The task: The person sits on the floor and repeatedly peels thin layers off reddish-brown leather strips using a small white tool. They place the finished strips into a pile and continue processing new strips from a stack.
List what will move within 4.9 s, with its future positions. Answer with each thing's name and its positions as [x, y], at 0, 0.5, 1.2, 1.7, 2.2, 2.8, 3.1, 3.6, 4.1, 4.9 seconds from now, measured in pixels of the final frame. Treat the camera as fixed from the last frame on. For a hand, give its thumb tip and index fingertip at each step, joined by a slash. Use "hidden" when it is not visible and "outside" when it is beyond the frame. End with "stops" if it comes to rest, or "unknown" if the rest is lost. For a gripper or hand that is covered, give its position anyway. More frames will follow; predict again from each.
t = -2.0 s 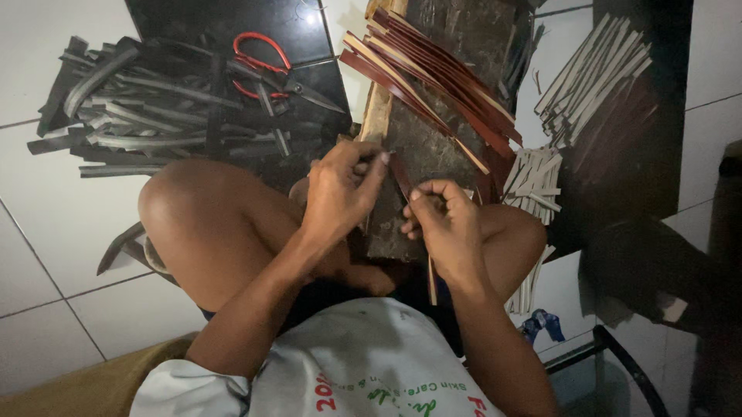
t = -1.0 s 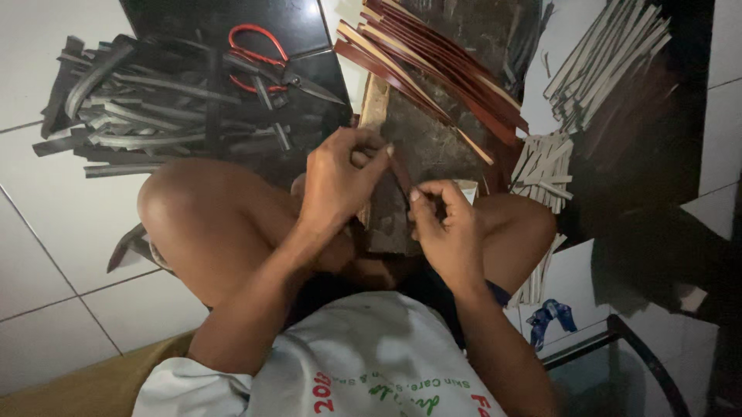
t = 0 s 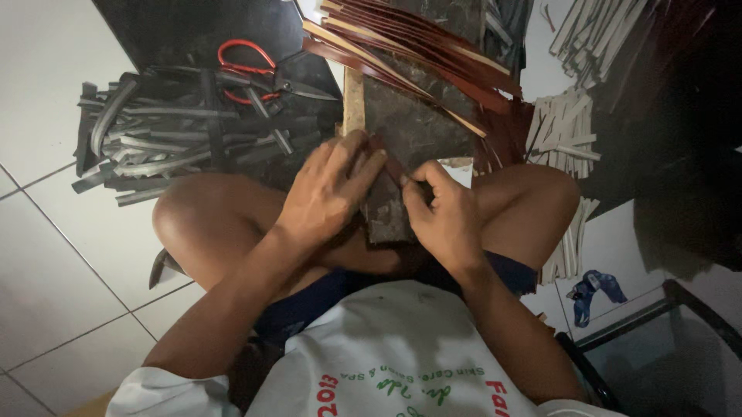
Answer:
reddish-brown leather strip: [420, 197] [418, 187] [421, 189] [422, 182] [416, 173] [415, 176] [416, 177] [395, 140] stops
left hand: [370, 202]/[379, 153] [360, 171]/[378, 137] [363, 165]/[385, 137] [373, 178]/[395, 147] [371, 175]/[395, 144] [385, 187]/[404, 158] [388, 194]/[409, 165] [382, 178]/[399, 147] [388, 174]/[401, 151] [403, 202]/[419, 169]
right hand: [407, 182]/[413, 180] [395, 145]/[407, 142] [420, 183]/[417, 166] [420, 179]/[422, 165] [424, 179]/[427, 166] [438, 198]/[438, 186] [438, 197]/[437, 189] [421, 167]/[425, 152] [439, 184]/[440, 171] [449, 197]/[448, 188]

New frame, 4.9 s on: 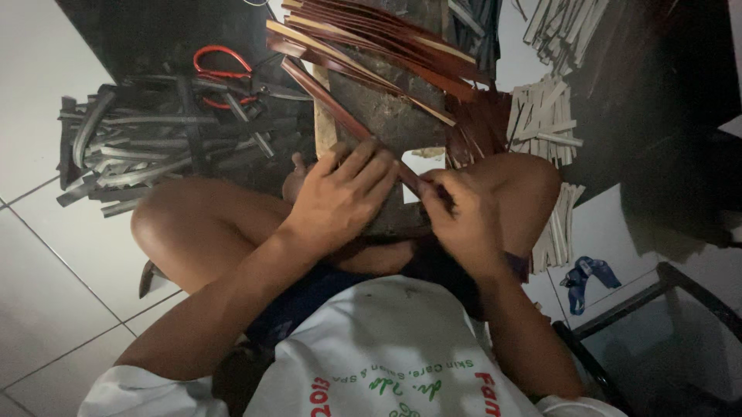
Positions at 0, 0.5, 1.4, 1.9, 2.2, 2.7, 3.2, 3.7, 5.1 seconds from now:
reddish-brown leather strip: [362, 134] [362, 135] [360, 128] [355, 160] [384, 185] [414, 236] [536, 218] [664, 47] hidden
left hand: [378, 194]/[392, 160] [389, 199]/[404, 170] [387, 205]/[405, 177] [404, 217]/[408, 218] [397, 214]/[393, 219] [371, 167]/[377, 176] [441, 116]/[445, 77] [441, 60]/[441, 27] [330, 96]/[326, 76]
right hand: [425, 188]/[424, 178] [431, 191]/[432, 185] [426, 200]/[433, 177] [419, 233]/[417, 229] [437, 265]/[431, 260] [451, 310]/[445, 302] [517, 215]/[519, 200] [626, 78]/[624, 83] [424, 157]/[428, 142]

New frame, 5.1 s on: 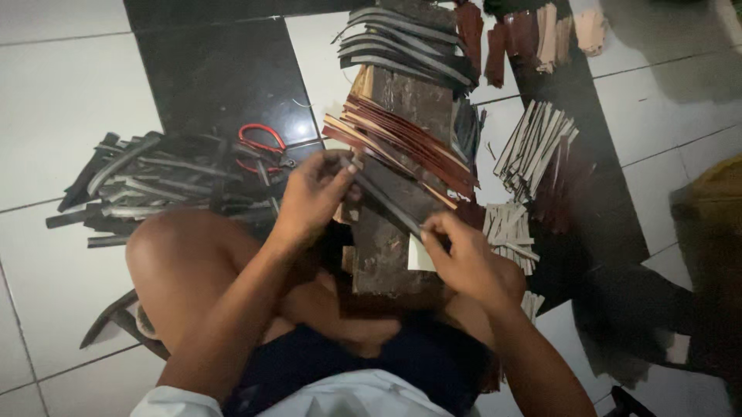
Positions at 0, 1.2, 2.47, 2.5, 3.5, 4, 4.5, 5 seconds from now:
reddish-brown leather strip: [383, 156] [424, 232] [418, 237] [418, 238] [418, 239] [411, 235] [412, 237] [400, 225]
dark grey backing strip: [392, 206] [418, 237] [415, 243] [415, 244] hidden hidden hidden hidden
left hand: [356, 169]/[354, 157] [369, 206]/[369, 190] [366, 208]/[365, 192] [366, 208]/[365, 192] [370, 244]/[384, 216] [364, 240]/[382, 212] [371, 247]/[389, 218] [371, 237]/[389, 211]
right hand: [422, 233]/[425, 222] [413, 223]/[415, 219] [391, 226]/[396, 229] [391, 226]/[396, 229] [395, 228]/[408, 228] [415, 246]/[419, 247] [413, 249]/[419, 254] [402, 236]/[410, 236]

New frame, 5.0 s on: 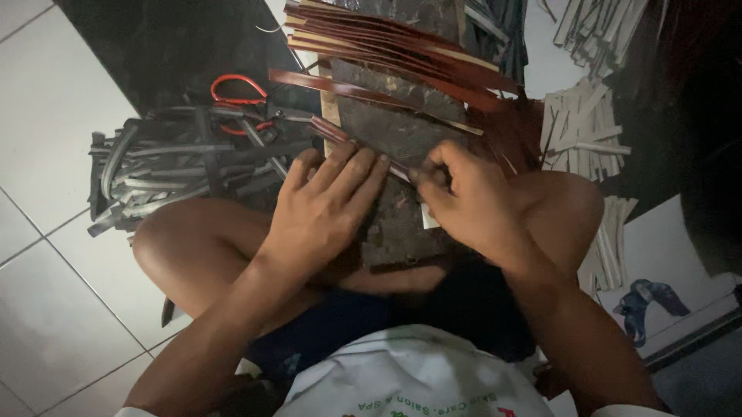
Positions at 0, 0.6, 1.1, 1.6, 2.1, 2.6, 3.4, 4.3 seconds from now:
reddish-brown leather strip: [400, 171] [404, 174] [369, 155] [366, 155] [366, 154] [370, 157] [376, 162] [382, 163]
left hand: [366, 195]/[383, 155] [377, 198]/[397, 167] [374, 199]/[393, 160] [366, 206]/[393, 164] [385, 211]/[404, 171] [414, 216]/[429, 176] [435, 236]/[444, 189] [288, 152]/[276, 121]
right hand: [414, 177]/[427, 173] [441, 191]/[452, 191] [404, 168]/[425, 163] [408, 172]/[423, 162] [454, 192]/[458, 185] [453, 192]/[459, 190] [469, 203]/[475, 196] [446, 209]/[458, 194]

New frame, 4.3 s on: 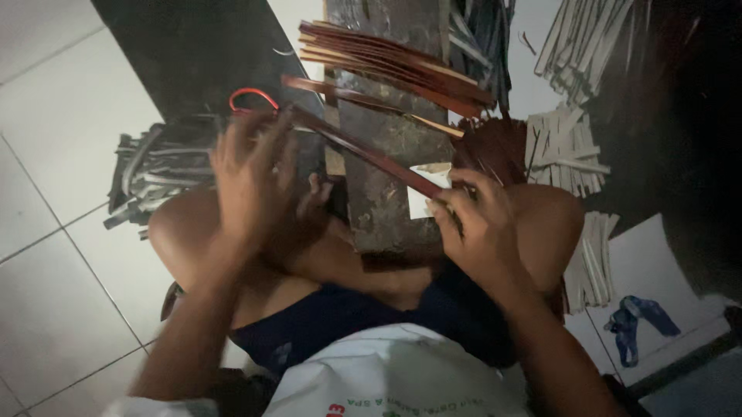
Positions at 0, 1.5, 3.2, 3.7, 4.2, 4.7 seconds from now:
reddish-brown leather strip: [373, 156] [407, 193] [689, 38] [702, 34] hidden hidden
left hand: [293, 146]/[284, 119] [336, 100]/[360, 131] unknown
right hand: [431, 203]/[441, 189] [460, 271]/[456, 266] [650, 65]/[682, 37] [647, 58]/[670, 27] [415, 82]/[425, 47] outside

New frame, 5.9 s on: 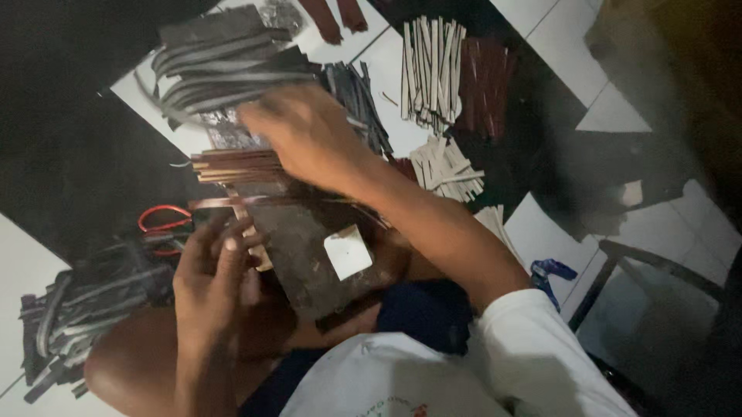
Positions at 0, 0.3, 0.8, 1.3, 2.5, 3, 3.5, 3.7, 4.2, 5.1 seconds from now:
dark grey backing strip: [199, 123] [285, 253] [319, 245] [335, 244] [326, 244] [328, 245] hidden hidden hidden hidden
reddish-brown leather strip: [288, 200] [288, 200] [268, 194] [384, 207] [326, 240] [329, 243] [331, 244] [330, 245] [304, 235] [304, 239]
left hand: [234, 235]/[226, 212] [244, 244]/[248, 245] [270, 236]/[254, 223] [270, 233]/[256, 221] [260, 227]/[256, 216] [264, 217]/[255, 216] [266, 235]/[274, 219] [270, 240]/[278, 226] [255, 242]/[256, 215] [267, 253]/[273, 227]
right hand: [247, 110]/[225, 107] [330, 254]/[327, 240] [250, 200]/[242, 181] [380, 205]/[381, 195] [313, 230]/[317, 233] [312, 232]/[320, 234] [322, 240]/[332, 239] [321, 240]/[331, 240] [295, 228]/[302, 227] [314, 244]/[324, 244]

